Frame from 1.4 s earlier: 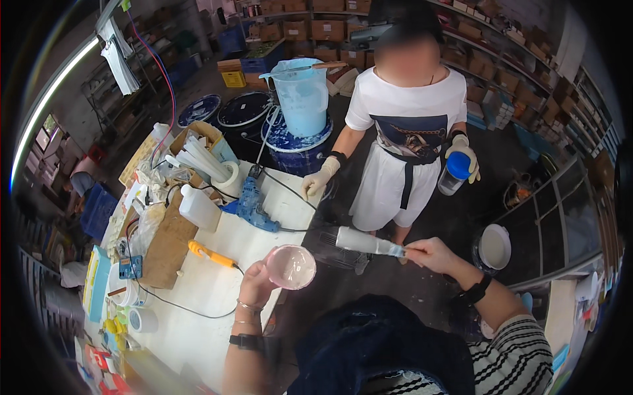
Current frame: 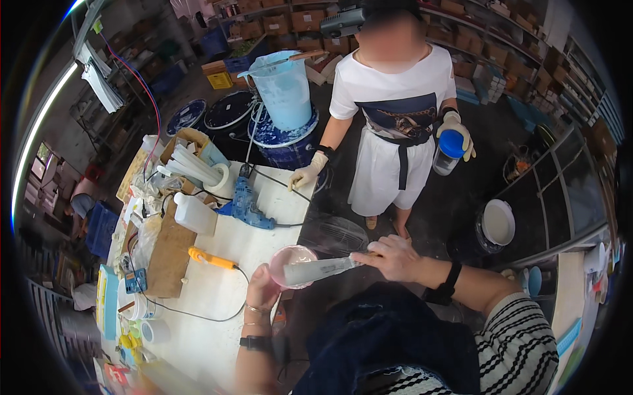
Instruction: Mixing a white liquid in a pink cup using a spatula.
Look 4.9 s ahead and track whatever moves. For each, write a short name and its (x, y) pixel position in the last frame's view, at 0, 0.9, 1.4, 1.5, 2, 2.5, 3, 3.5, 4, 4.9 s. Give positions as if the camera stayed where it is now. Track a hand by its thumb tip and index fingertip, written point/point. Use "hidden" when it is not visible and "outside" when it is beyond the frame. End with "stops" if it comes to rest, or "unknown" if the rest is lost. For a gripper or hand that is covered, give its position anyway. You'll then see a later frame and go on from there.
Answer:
pink plastic cup: (294, 268) (288, 292) (287, 258) (286, 251) (282, 250) (306, 262) (305, 263) (306, 268) (309, 278) (308, 281)
metal spatula with wooden handle: (334, 266) (323, 266) (333, 243) (330, 242) (340, 230) (314, 246) (329, 267) (326, 280) (331, 285) (333, 284)
left hand: (265, 269)/(273, 270) (260, 287)/(261, 287) (259, 264)/(273, 252) (260, 260)/(275, 248) (257, 258)/(266, 250) (284, 259)/(284, 267) (289, 267)/(285, 257) (286, 271)/(290, 262) (290, 281)/(300, 274) (288, 285)/(298, 276)
right hand: (373, 262)/(355, 257) (352, 262)/(342, 269) (357, 254)/(349, 264) (358, 251)/(349, 261) (370, 242)/(362, 249) (338, 243)/(331, 235) (346, 268)/(356, 270) (334, 275)/(332, 290) (344, 290)/(358, 297) (351, 293)/(355, 290)

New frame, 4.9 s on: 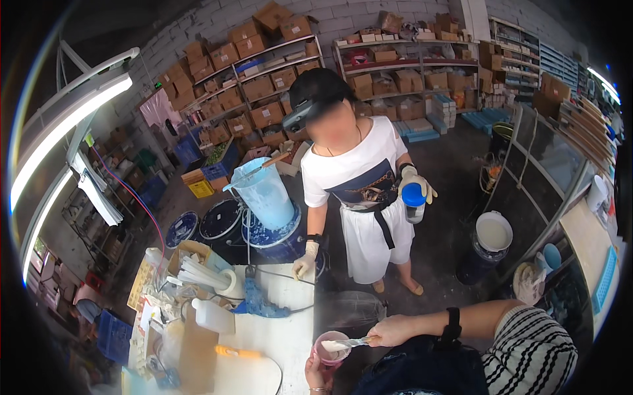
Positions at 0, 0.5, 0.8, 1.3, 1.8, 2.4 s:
pink plastic cup: (331, 349) (306, 337) (291, 340) stops
metal spatula with wooden handle: (352, 343) (327, 333) (306, 335) (309, 338) (321, 324) (304, 337)
left hand: (314, 356)/(321, 348) (288, 347)/(296, 343) (276, 348)/(280, 345) (279, 351)/(285, 350) stops
right hand: (371, 344)/(374, 342) (352, 339)/(344, 329) (329, 338)/(320, 329) (334, 339)/(320, 336) (348, 322)/(335, 318) (319, 334)/(324, 339)

